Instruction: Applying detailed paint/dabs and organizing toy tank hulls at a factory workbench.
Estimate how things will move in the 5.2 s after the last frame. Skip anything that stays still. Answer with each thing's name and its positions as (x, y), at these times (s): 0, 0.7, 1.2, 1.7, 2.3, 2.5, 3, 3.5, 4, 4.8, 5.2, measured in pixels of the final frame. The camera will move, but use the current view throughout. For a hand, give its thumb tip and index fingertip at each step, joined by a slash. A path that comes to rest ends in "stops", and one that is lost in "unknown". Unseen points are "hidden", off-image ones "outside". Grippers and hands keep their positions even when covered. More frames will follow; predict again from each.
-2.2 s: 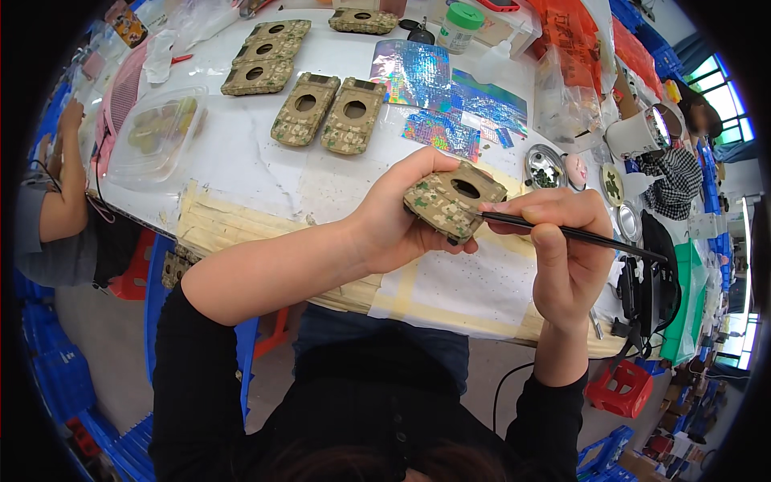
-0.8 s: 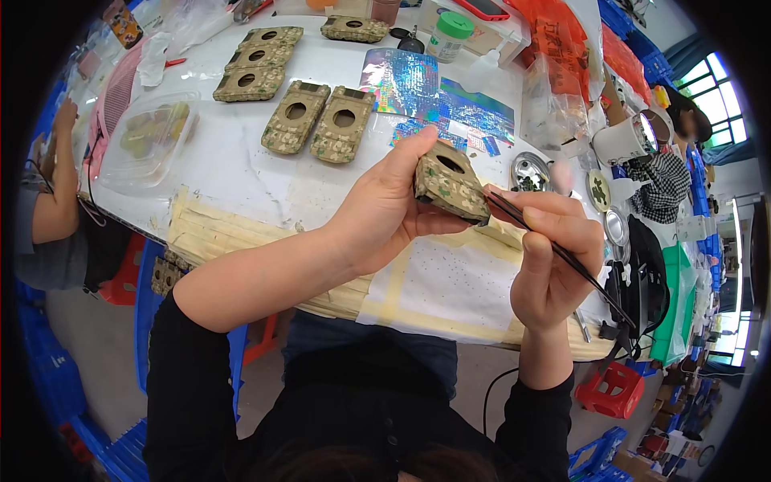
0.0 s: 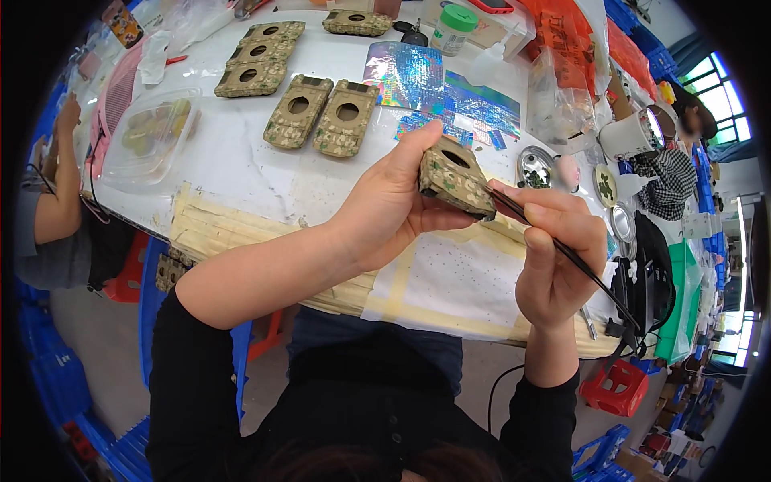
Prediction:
camouflage toy tank hull: (457, 177) (462, 177) (483, 180) (486, 188) (493, 200) (493, 200) (496, 201) (494, 201) (495, 203) (462, 180) (217, 164)
black tweezers: (569, 253) (623, 260) (564, 256) (584, 261) (583, 250) (582, 249) (580, 247) (579, 245) (576, 244) (574, 246) (587, 265)
thin yellow-handled applicator: hidden hidden (535, 222) (553, 221) (554, 227) (552, 226) (550, 226) (549, 225) (546, 221) hidden hidden
left hand: (431, 115)/(466, 154) (439, 129)/(460, 124) (465, 152)/(471, 107) (469, 168)/(471, 117) (483, 199)/(486, 122) (494, 206)/(493, 127) (498, 216)/(502, 131) (498, 215)/(499, 128) (499, 223)/(503, 134) (445, 153)/(456, 140) (209, 154)/(205, 136)
right hand: (509, 231)/(530, 211) (607, 233)/(608, 220) (540, 231)/(552, 222) (559, 228)/(573, 220) (562, 226)/(555, 221) (561, 224)/(555, 220) (565, 225)/(551, 222) (559, 223)/(552, 219) (560, 214)/(547, 213) (552, 215)/(565, 206) (579, 226)/(579, 217)

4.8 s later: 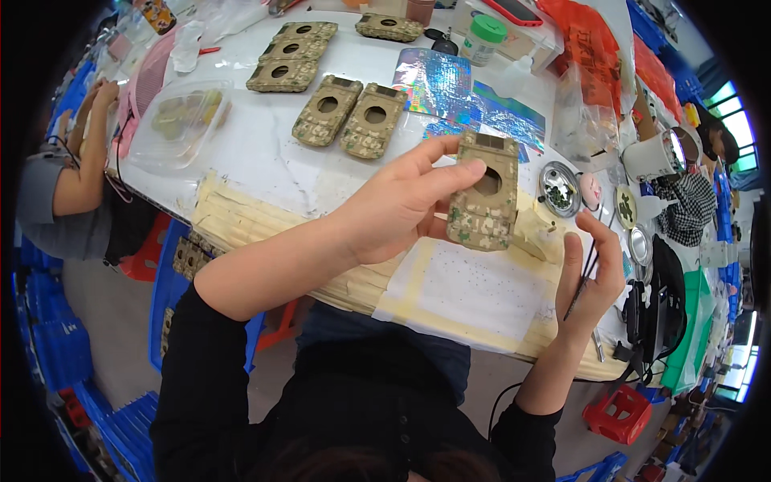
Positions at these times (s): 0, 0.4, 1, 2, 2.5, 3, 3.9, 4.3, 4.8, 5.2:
camouflage toy tank hull: (484, 190) (246, 154) (253, 150) (245, 155) (249, 137) (253, 137) (260, 137) stops
camouflage toy tank hull: (326, 111) (326, 111) (326, 111) (301, 141) (307, 135) (301, 143) (291, 157) stops
camouflage toy tank hull: (373, 120) (373, 120) (373, 120) (344, 151) (337, 164) (324, 181) (269, 217) (242, 323) (253, 307) (248, 304)
black tweezers: (589, 265) (600, 285) (602, 286) (598, 290) (603, 290) (605, 285) (599, 291) (605, 292) stops
left hand: (469, 162)/(481, 150) (239, 144)/(236, 126) (251, 132)/(236, 116) (348, 186)/(334, 157) (336, 156)/(286, 134) (315, 180)/(289, 166) (279, 253)/(256, 238) (252, 330)/(240, 329) (263, 315)/(251, 312) (231, 332)/(217, 330)
right hand: (570, 232)/(584, 224) (596, 245)/(597, 236) (605, 245)/(597, 240) (603, 250)/(593, 245) (606, 252)/(597, 248) (610, 247)/(601, 240) (605, 247)/(596, 241) (611, 245)/(600, 236) stops

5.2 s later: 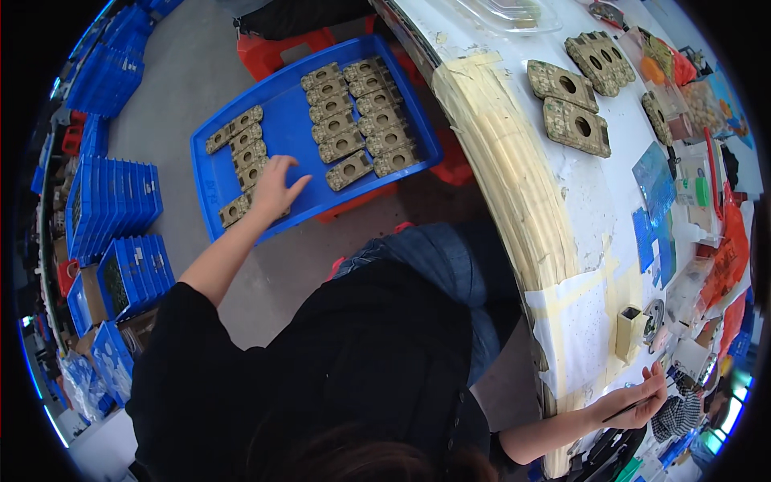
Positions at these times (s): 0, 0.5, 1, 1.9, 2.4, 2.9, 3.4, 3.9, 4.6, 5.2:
black tweezers: (634, 405) (634, 400) (634, 404) (632, 416) (632, 405) (626, 415) (627, 417) (626, 421) (630, 405) (627, 422)
bunch of three camouflage tank hulls: (257, 189) (265, 188) (269, 187) (676, 172) (656, 165) (641, 148) stops
camouflage toy tank hull: (592, 67) (592, 67) (592, 67) (592, 67) (592, 67) (592, 67) (592, 67) (592, 67) (592, 67) (576, 57)
left hand: (306, 177)/(295, 165) (270, 213)/(259, 192) (260, 206)/(253, 195) (634, 140)/(645, 128) (623, 133)/(636, 127) (325, 115)/(356, 110) (243, 171)/(235, 148) (240, 156)/(239, 143) outside (578, 50)/(589, 50)
right hand: (661, 378)/(657, 370) (657, 377)/(653, 370) (654, 381)/(647, 375) (643, 395)/(639, 390) (640, 373)/(643, 382) (646, 392)/(641, 386) (657, 393)/(655, 380) (651, 398)/(648, 390) (651, 384)/(644, 380) (642, 406)/(636, 396)

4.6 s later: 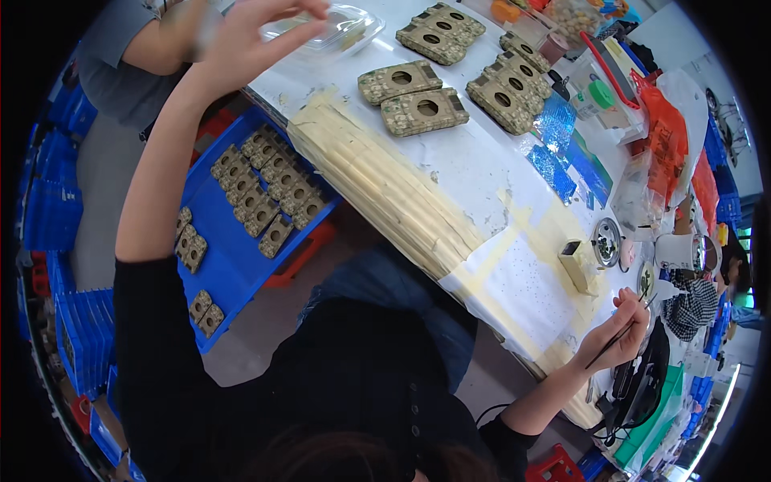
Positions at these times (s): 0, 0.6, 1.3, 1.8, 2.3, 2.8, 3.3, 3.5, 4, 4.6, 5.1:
camouflage toy tank hull: (399, 81) (399, 81) (399, 81) (416, 78) (382, 85) (192, 196) (240, 251) stops
camouflage toy tank hull: (424, 112) (424, 112) (424, 112) (424, 115) (388, 122) (203, 206) (242, 274) (242, 270) (247, 268) (243, 272) (253, 267)
black tweezers: (619, 334) (617, 353) (616, 350) (615, 358) (614, 353) (619, 353) (619, 342) stops
camouflage toy tank hull: (430, 43) (421, 43) (414, 31) stops
camouflage toy tank hull: (458, 17) (465, 24) stops
left hand: (315, 25)/(321, 13) (421, 35)/(433, 29) (426, 28)/(439, 31) (421, 108)/(400, 87) (361, 147)/(356, 107) (198, 224)/(183, 209) (226, 271)/(235, 268) (226, 269)/(233, 264) (245, 262)/(222, 255) (237, 269)/(216, 249) (248, 282)/(238, 245)
right hand: (632, 304)/(622, 304) (625, 331)/(618, 323) (625, 327)/(618, 323) (625, 337)/(619, 328) (626, 327)/(621, 321) (636, 325)/(632, 312) (637, 311)/(629, 302) stops

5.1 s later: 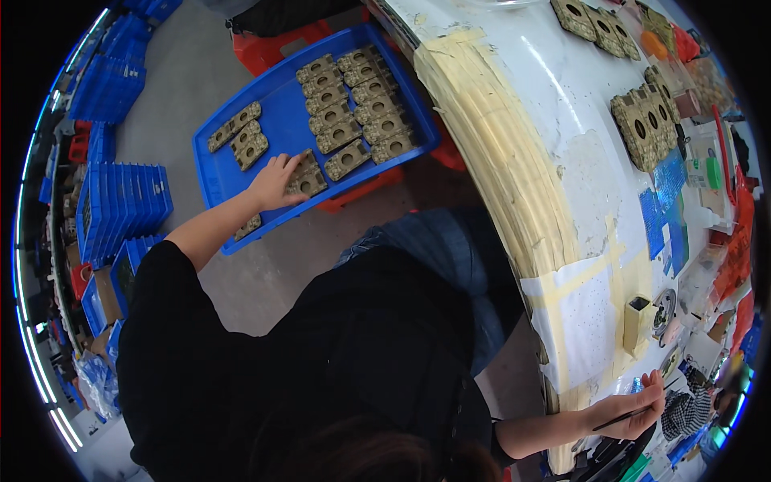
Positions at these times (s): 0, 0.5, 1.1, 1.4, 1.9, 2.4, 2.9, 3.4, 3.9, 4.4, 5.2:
black tweezers: (631, 413) (632, 421) (631, 418) (628, 408) (615, 405) (608, 414) (610, 411) (605, 413) (607, 411) (605, 411) (587, 436)
bunch of three camouflage tank hulls: (247, 134) (250, 132) (257, 132) (286, 46) (543, 97) (528, 87) (528, 87) (528, 87) (541, 91) (556, 60) (556, 60)
left hand: (299, 197)/(301, 156) (246, 154)/(236, 123) (259, 138)/(244, 119) (274, 63)/(265, 24) (539, 112)/(574, 87) outside outside outside (497, 130)/(584, 97) outside outside
right hand: (660, 390)/(659, 377) (660, 400)/(660, 387) (662, 394)/(660, 385) (659, 388)/(650, 382) (651, 386)/(644, 381) (647, 395)/(641, 386) (649, 389)/(644, 382) (649, 390)/(642, 383) (648, 387)/(644, 380) (650, 387)/(644, 381) (648, 402)/(638, 394)

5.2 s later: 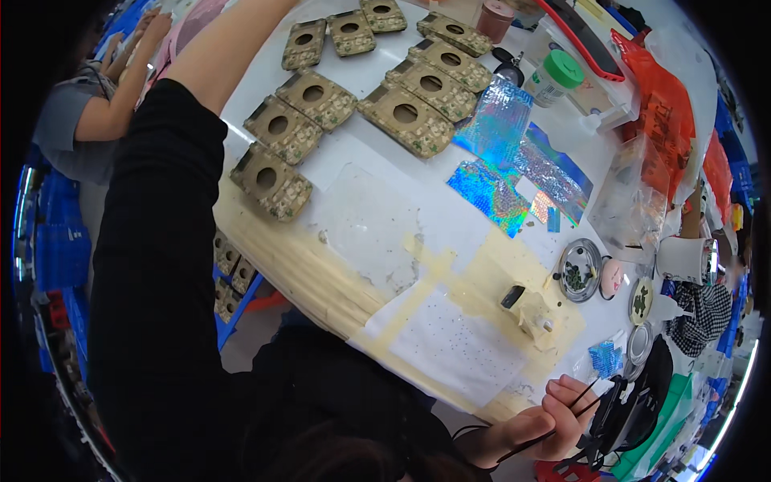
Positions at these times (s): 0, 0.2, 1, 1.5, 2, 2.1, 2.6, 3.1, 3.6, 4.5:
black tweezers: (552, 430) (560, 430) (579, 380) (572, 375) (557, 413) stops
left hand: outside (234, 8)/outside (333, 236)/(341, 226) (332, 218)/(335, 201) (352, 225)/(361, 203) (347, 237)/(359, 213) (330, 263)/(340, 241) unknown
right hand: (550, 416)/(553, 397) (549, 436)/(558, 410) (569, 390)/(560, 377) (561, 374)/(555, 367) outside/(342, 430) (304, 417)/(305, 391) (333, 257)/(337, 235) unknown

